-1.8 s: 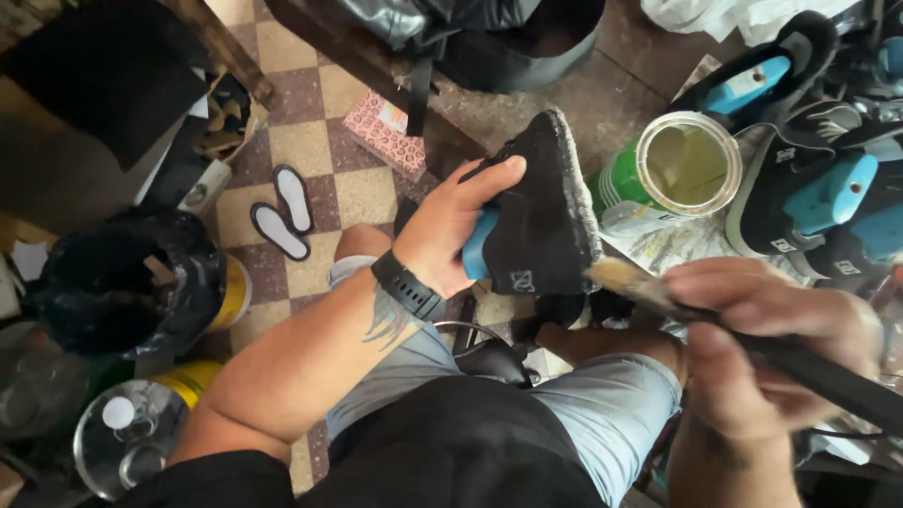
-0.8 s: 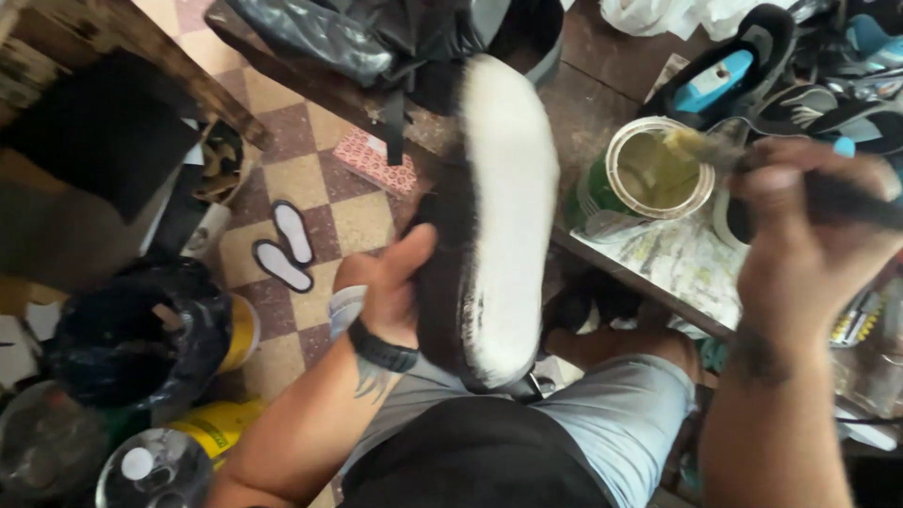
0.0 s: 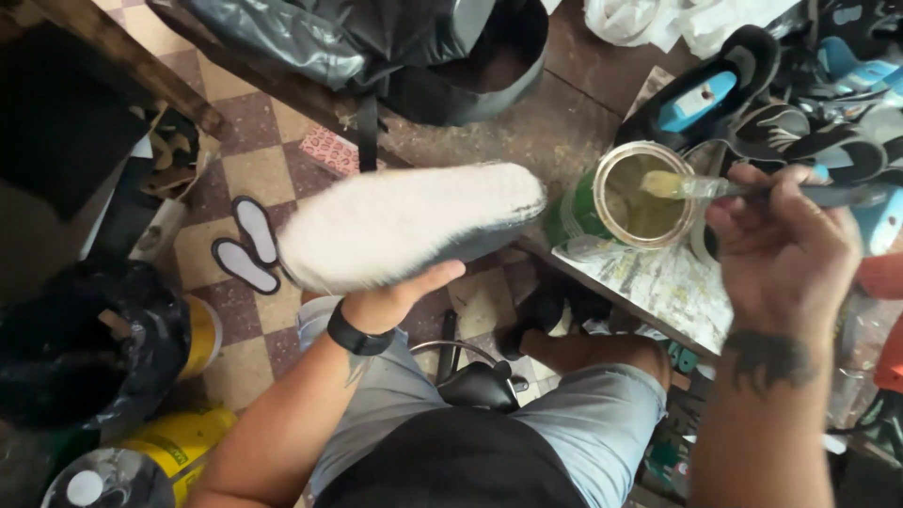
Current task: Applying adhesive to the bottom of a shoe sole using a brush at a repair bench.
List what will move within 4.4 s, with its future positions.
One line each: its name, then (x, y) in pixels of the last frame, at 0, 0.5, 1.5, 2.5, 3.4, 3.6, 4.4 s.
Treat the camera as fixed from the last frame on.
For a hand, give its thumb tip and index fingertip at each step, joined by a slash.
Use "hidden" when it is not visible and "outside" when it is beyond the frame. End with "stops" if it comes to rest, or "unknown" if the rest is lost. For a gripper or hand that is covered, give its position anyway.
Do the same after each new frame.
black shoe with white bottom on blue last: (412, 229) (499, 274) (540, 309) (543, 331) (543, 344) (547, 347) (537, 343)
black-handled glue brush: (762, 190) (748, 204) (783, 329) (806, 323) (839, 294) (850, 262) (802, 322)
left hand: (448, 268)/(447, 223) (471, 265)/(487, 246) (519, 318)/(535, 334) (509, 361)/(530, 372) (497, 385)/(524, 396) (493, 396)/(526, 401) (501, 366)/(526, 384)
right hand: (769, 192)/(770, 182) (788, 198)/(766, 204) (744, 321)/(744, 311) (807, 307)/(790, 292) (823, 277)/(794, 272) (808, 245)/(772, 253) (782, 324)/(788, 297)

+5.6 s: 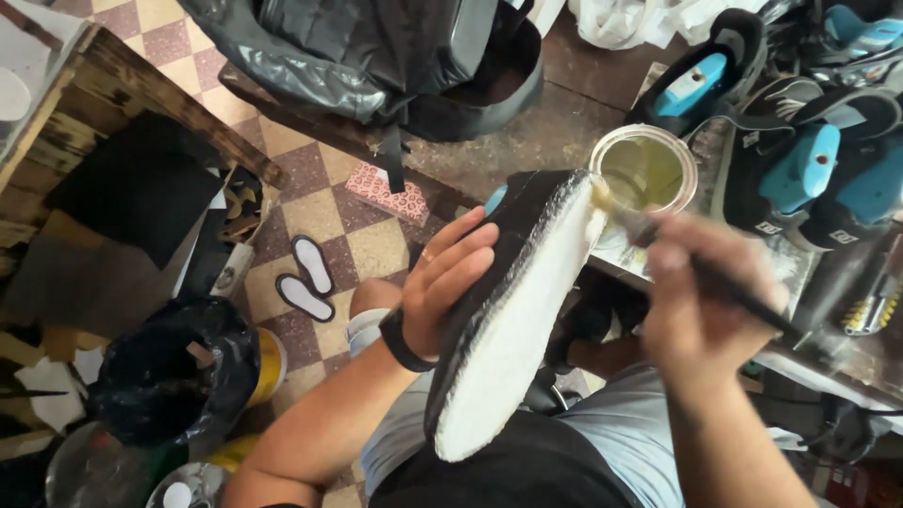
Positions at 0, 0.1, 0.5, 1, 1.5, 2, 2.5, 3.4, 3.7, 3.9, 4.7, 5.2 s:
black shoe with white bottom on blue last: (511, 310) (500, 299) (488, 275) (484, 254) (488, 249) (481, 249) (504, 258) (503, 274) (495, 270) (496, 264) (520, 273) (487, 280)
black-handled glue brush: (698, 268) (657, 370) (610, 380) (746, 272) (636, 155) (753, 153) (722, 231) (640, 233) (646, 262) (675, 339) (717, 235) (633, 354)
left hand: (478, 295)/(482, 260) (477, 281)/(470, 244) (481, 276)/(454, 219) (450, 239)/(454, 204) (477, 243)/(451, 198) (471, 238)/(454, 198) (482, 249)/(469, 206) (481, 256)/(474, 216) (472, 260)/(471, 217) (470, 233)/(483, 223) (508, 253)/(511, 256) (460, 260)/(458, 221)
right hand: (659, 256)/(663, 251) (608, 328)/(600, 320) (565, 347)/(554, 336) (695, 260)/(657, 252) (627, 166)/(629, 154) (795, 142)/(765, 166) (703, 227)/(722, 202) (590, 243)/(595, 243) (607, 272)/(618, 272) (648, 331)/(642, 318) (676, 226)/(677, 227) (584, 319)/(575, 328)

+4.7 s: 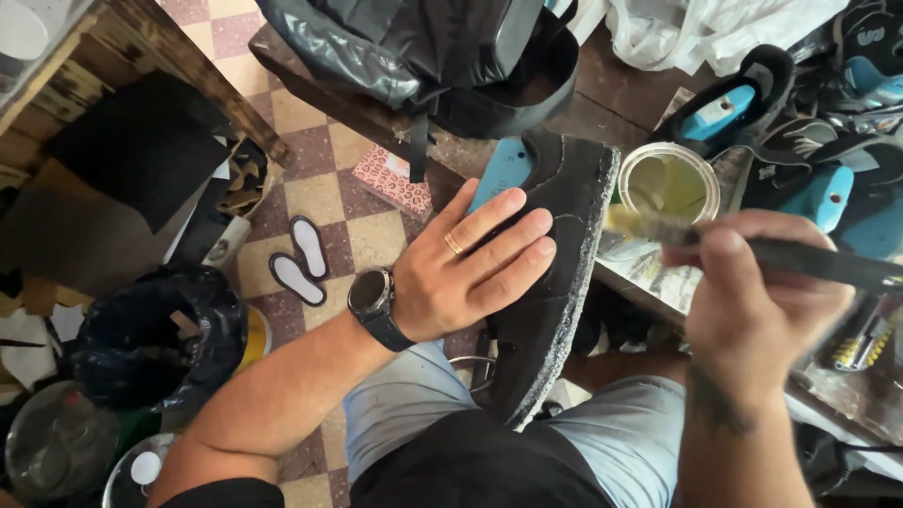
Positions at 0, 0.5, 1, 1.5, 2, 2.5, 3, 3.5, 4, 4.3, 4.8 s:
black shoe with white bottom on blue last: (553, 268) (515, 273) (462, 242) (500, 276) (505, 277) (520, 292) (522, 287) (521, 277) (520, 271) (517, 266) (511, 252)
black-handled glue brush: (755, 251) (661, 357) (783, 188) (752, 178) (768, 195) (715, 263) (706, 292) (699, 259) (689, 285) (687, 304) (683, 303)
left hand: (541, 249)/(549, 250) (491, 250)/(494, 212) (477, 300)/(461, 258) (499, 284)/(484, 204) (507, 257)/(502, 190) (522, 256)/(526, 191) (524, 254)/(527, 183) (526, 253)/(527, 180) (524, 245)/(524, 171) (522, 238)/(518, 167) (516, 216)/(507, 151)
right hand: (716, 239)/(714, 241) (616, 318)/(603, 327) (779, 181)/(752, 177) (752, 170)/(761, 161) (822, 193)/(796, 208) (698, 255)/(706, 247) (671, 287)/(677, 282) (671, 258)/(687, 244) (657, 291)/(667, 272) (650, 311)/(658, 293) (646, 306)/(655, 285)

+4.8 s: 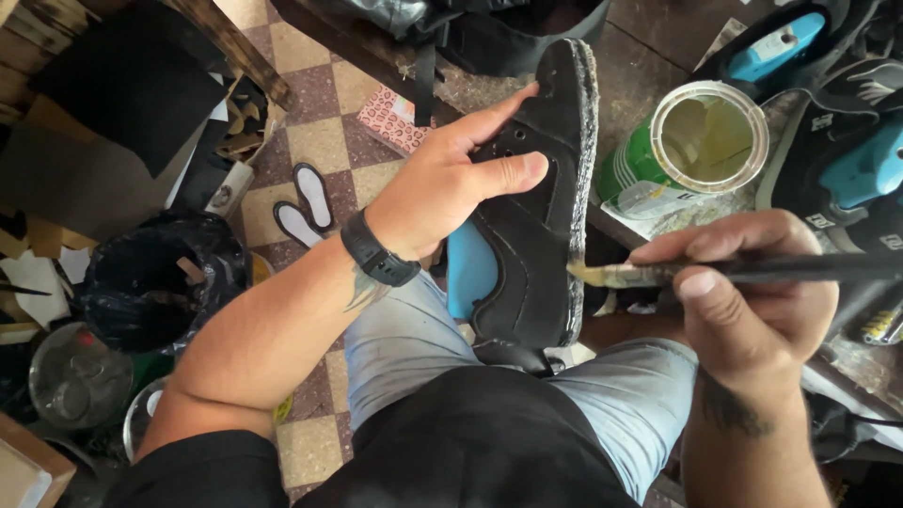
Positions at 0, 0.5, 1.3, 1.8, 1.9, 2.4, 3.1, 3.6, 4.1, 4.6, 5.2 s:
black shoe with white bottom on blue last: (533, 205) (529, 199) (535, 234) (528, 239) (522, 239) (499, 219) (532, 188) (535, 189) (552, 201) (566, 229) (560, 224)
black-handled glue brush: (734, 271) (733, 313) (765, 318) (784, 315) (794, 323) (838, 259) (773, 281) (784, 245) (798, 207) (831, 191) (823, 215)
left hand: (542, 163)/(535, 86) (519, 139)/(522, 92) (508, 181)/(538, 191) (503, 207)/(541, 215) (498, 217)/(535, 225) (452, 182)/(545, 201) (483, 227)/(500, 137) (457, 184)/(516, 136) (530, 178)/(565, 175) (551, 212)/(588, 218) (489, 215)/(548, 155)
right hand: (688, 273)/(701, 249) (691, 306)/(728, 281) (715, 303)/(758, 284) (722, 296)/(764, 276) (725, 306)/(761, 281) (861, 267)/(882, 247) (732, 294)/(746, 263) (739, 247)/(754, 221) (739, 207)/(748, 193) (749, 180)/(750, 177) (838, 200)/(829, 201)

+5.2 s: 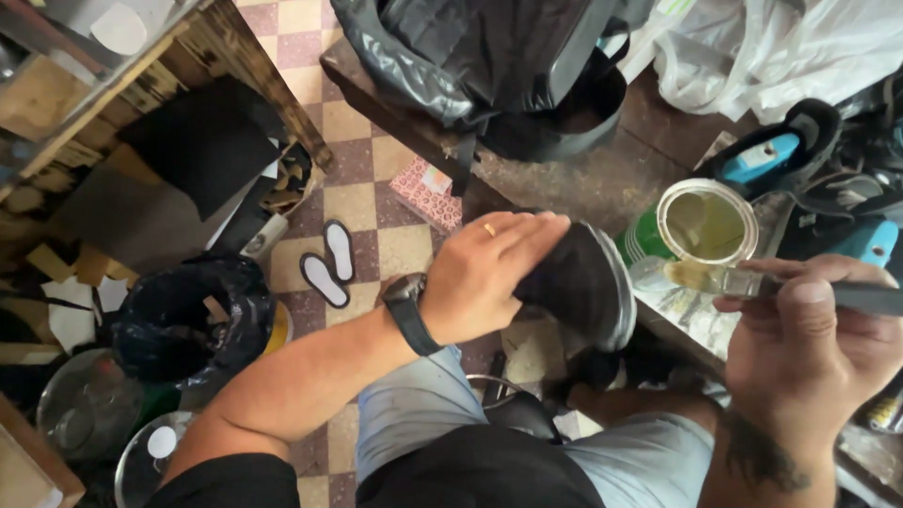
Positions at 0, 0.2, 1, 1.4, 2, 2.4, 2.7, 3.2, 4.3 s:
black shoe with white bottom on blue last: (571, 282) (571, 273) (564, 303) (557, 308) (551, 308) (544, 295) (540, 286) (522, 293) (424, 287)
black-handled glue brush: (787, 288) (785, 287) (759, 319) (745, 338) (740, 346) (721, 407) (727, 381) (655, 387) hidden
left hand: (510, 271)/(563, 224) (524, 302)/(554, 225) (539, 348)/(550, 287) (546, 347)/(543, 302) (554, 329)/(553, 307) (552, 304)/(544, 288) (531, 283)/(557, 244) (488, 275)/(536, 259) (381, 297)/(412, 271)
right hand: (796, 275)/(793, 277) (790, 281)/(791, 273) (717, 302)/(742, 299) (691, 319)/(714, 312) (681, 323)/(700, 314) (659, 391)/(667, 376) (665, 388)/(660, 369) (604, 379)/(603, 360) unknown

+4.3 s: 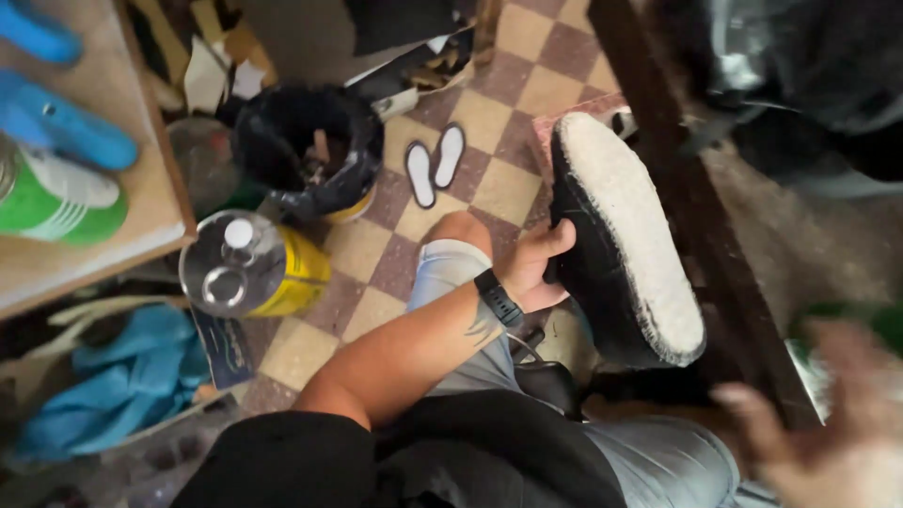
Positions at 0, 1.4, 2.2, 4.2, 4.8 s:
black shoe with white bottom on blue last: (624, 243) (468, 87) (477, 81) stops
black shoe with white bottom on blue last: hidden hidden hidden (878, 290) (736, 283)

